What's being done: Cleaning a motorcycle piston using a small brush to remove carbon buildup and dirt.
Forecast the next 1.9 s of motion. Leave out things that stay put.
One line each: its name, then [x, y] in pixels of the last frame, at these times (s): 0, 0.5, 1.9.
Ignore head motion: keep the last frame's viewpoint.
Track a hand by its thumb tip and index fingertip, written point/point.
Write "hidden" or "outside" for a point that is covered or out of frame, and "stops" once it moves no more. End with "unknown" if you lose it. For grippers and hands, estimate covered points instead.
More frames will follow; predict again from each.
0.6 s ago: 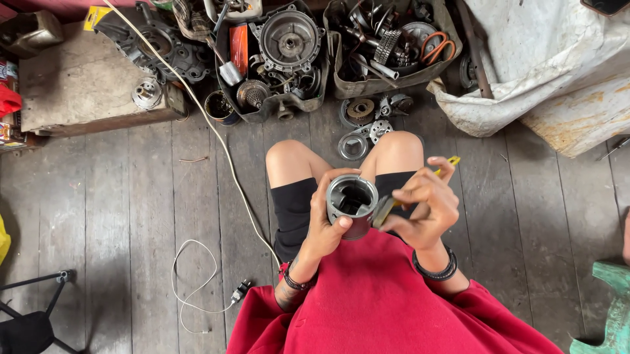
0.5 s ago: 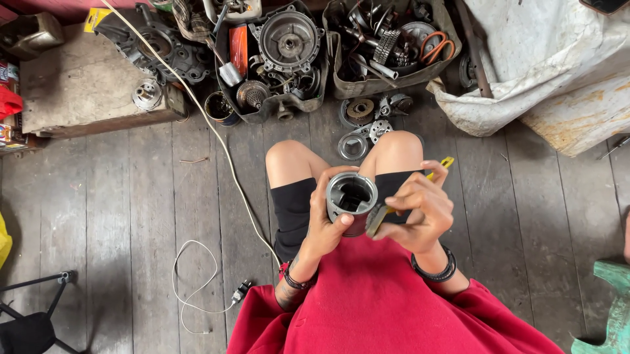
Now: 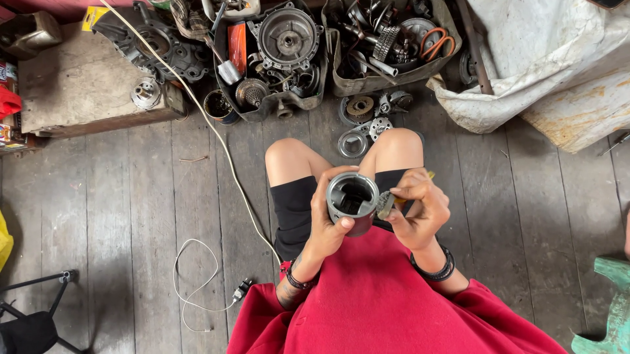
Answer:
left hand: [352, 222]/[353, 170] [306, 193]/[338, 156] [334, 205]/[357, 165]
right hand: [382, 218]/[389, 196] [386, 202]/[387, 181] [383, 213]/[385, 196]

